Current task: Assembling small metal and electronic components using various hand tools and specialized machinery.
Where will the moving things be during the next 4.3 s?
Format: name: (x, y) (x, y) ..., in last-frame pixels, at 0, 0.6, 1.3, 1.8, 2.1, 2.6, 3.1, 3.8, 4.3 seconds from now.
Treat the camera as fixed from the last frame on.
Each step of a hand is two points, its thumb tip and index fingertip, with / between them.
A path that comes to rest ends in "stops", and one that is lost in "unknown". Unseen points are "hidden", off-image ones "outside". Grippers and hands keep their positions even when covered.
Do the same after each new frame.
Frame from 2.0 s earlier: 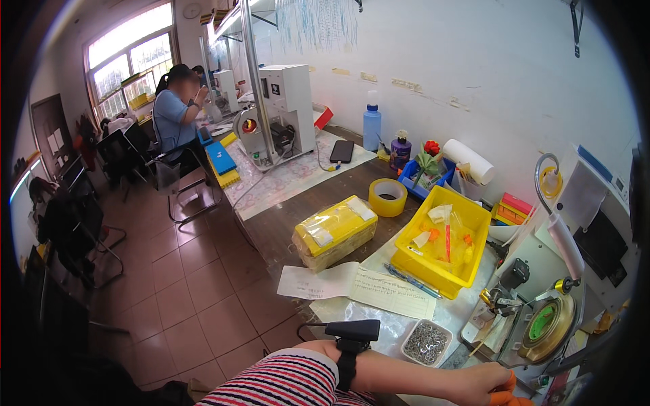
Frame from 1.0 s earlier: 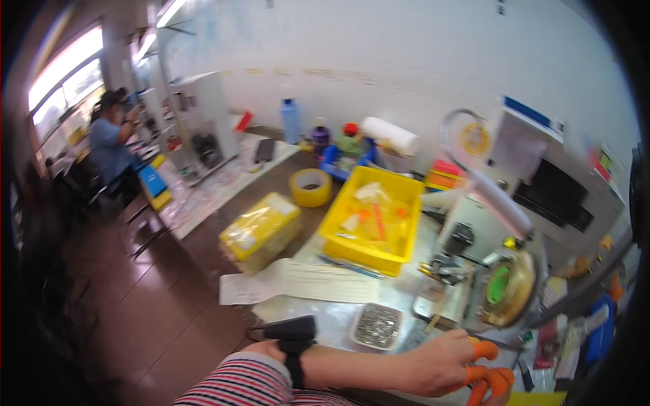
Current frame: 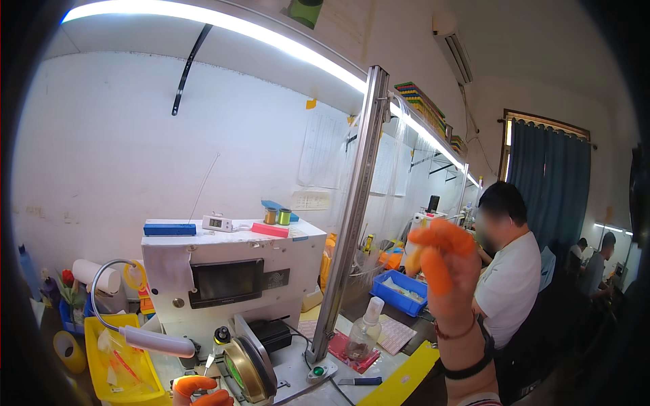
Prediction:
thin clear fishing line: hidden (385, 108) (334, 287) outside outside outside outside hidden hidden
left hand: (222, 397)/(220, 393) (202, 389)/(201, 382) outside outside outside outside outside outside outside/(377, 403)
right hand: (416, 261)/(426, 222) (386, 108)/(387, 108) outside/(277, 397) outside outside outside outside (408, 361)/(408, 352) (506, 368)/(513, 362)

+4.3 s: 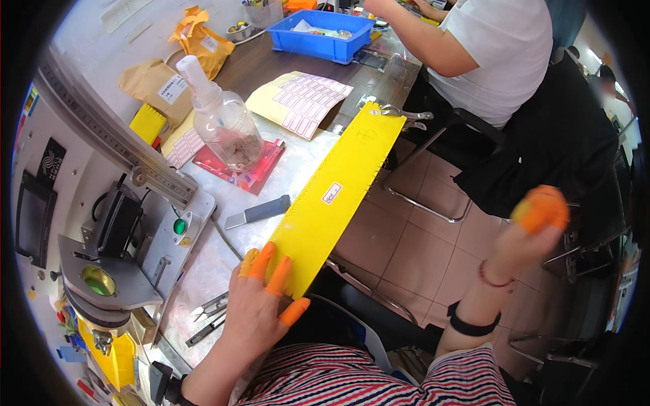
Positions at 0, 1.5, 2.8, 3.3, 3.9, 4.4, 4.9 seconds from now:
left hand: (299, 306)/(287, 265) (219, 368)/(192, 349) (170, 393)/(154, 384) (156, 396)/(141, 389) outside (84, 349)/(76, 346) (86, 357)/(81, 353)
right hand: (531, 203)/(542, 194) (524, 281)/(531, 254) (165, 390)/(156, 384) (153, 387)/(142, 377) outside (99, 325)/(102, 301) (102, 327)/(101, 323)

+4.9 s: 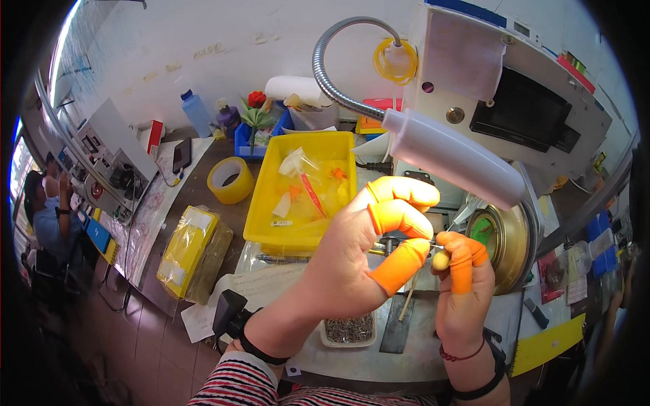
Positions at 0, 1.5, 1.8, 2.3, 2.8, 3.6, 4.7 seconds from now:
left hand: (421, 250)/(422, 239) (403, 235)/(420, 219) (408, 239)/(419, 228) (414, 243)/(423, 236) (414, 240)/(421, 236) (390, 229)/(385, 189) (347, 223)/(353, 254)
right hand: (461, 256)/(454, 248) (429, 249)/(430, 242) (426, 248)/(424, 245) (426, 246)/(425, 244) (428, 246)/(428, 239) (389, 272)/(430, 227) (441, 368)/(444, 361)

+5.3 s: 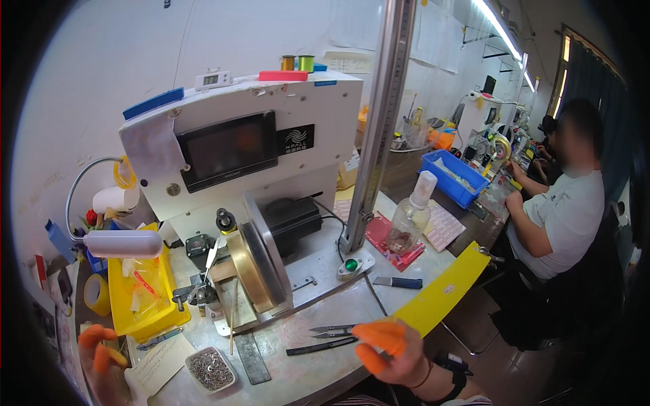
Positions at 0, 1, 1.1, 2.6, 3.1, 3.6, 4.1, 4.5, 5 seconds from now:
left hand: (113, 349)/(107, 328) (176, 364)/(163, 347) (198, 370)/(188, 358) (172, 377)/(187, 372) (247, 363)/(261, 358) (252, 279)/(263, 263) (256, 289)/(262, 276) (185, 312)/(184, 301) (185, 308)/(184, 300)
right hand: (364, 345)/(367, 333) (412, 240)/(406, 234) (411, 253)/(405, 246) (447, 273)/(459, 256) (326, 342)/(315, 330) (300, 261)/(301, 255) (289, 269)/(283, 264) (332, 260)/(331, 255) (319, 258)/(317, 251)

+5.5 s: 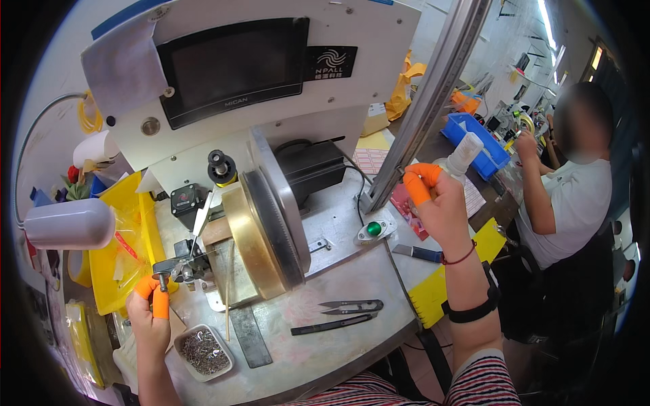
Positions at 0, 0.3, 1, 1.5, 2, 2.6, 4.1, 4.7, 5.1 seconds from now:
left hand: (161, 289)/(163, 286) (160, 286)/(162, 284) (179, 367)/(182, 344) (121, 320)/(107, 300) (189, 245)/(202, 219) (252, 405)/(268, 399) (297, 391)/(300, 385) (286, 380)/(286, 377) (274, 369)/(275, 367)
right hand: (407, 183)/(408, 173) (416, 180)/(413, 174) (426, 258)/(446, 230) (192, 287)/(212, 231) (212, 236)/(208, 228) (222, 285)/(206, 285) (335, 335)/(326, 319) (350, 366)/(336, 358) outside

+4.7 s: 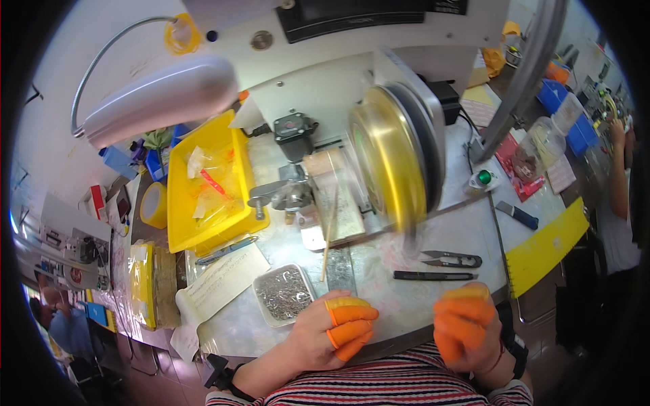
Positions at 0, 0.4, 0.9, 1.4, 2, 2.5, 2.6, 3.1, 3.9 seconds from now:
black thread snips: (453, 260) (453, 260) (453, 260) (435, 284) (412, 309) (407, 315) (405, 313) (404, 308) (399, 307)
left hand: (369, 332)/(372, 328) (359, 318)/(363, 315) (352, 347)/(355, 342) (125, 187)/(133, 173) (257, 246)/(245, 229) (114, 283)/(106, 274) (99, 257)/(88, 242) (271, 207)/(270, 193) (226, 163)/(248, 158)
right hand: (443, 323)/(434, 310) (461, 397)/(503, 363) (477, 283)/(486, 250) (456, 291)/(461, 276) (415, 310)/(413, 307) (399, 320)/(408, 306) (397, 318)/(403, 303) (399, 315)/(405, 301) (418, 275)/(362, 301)

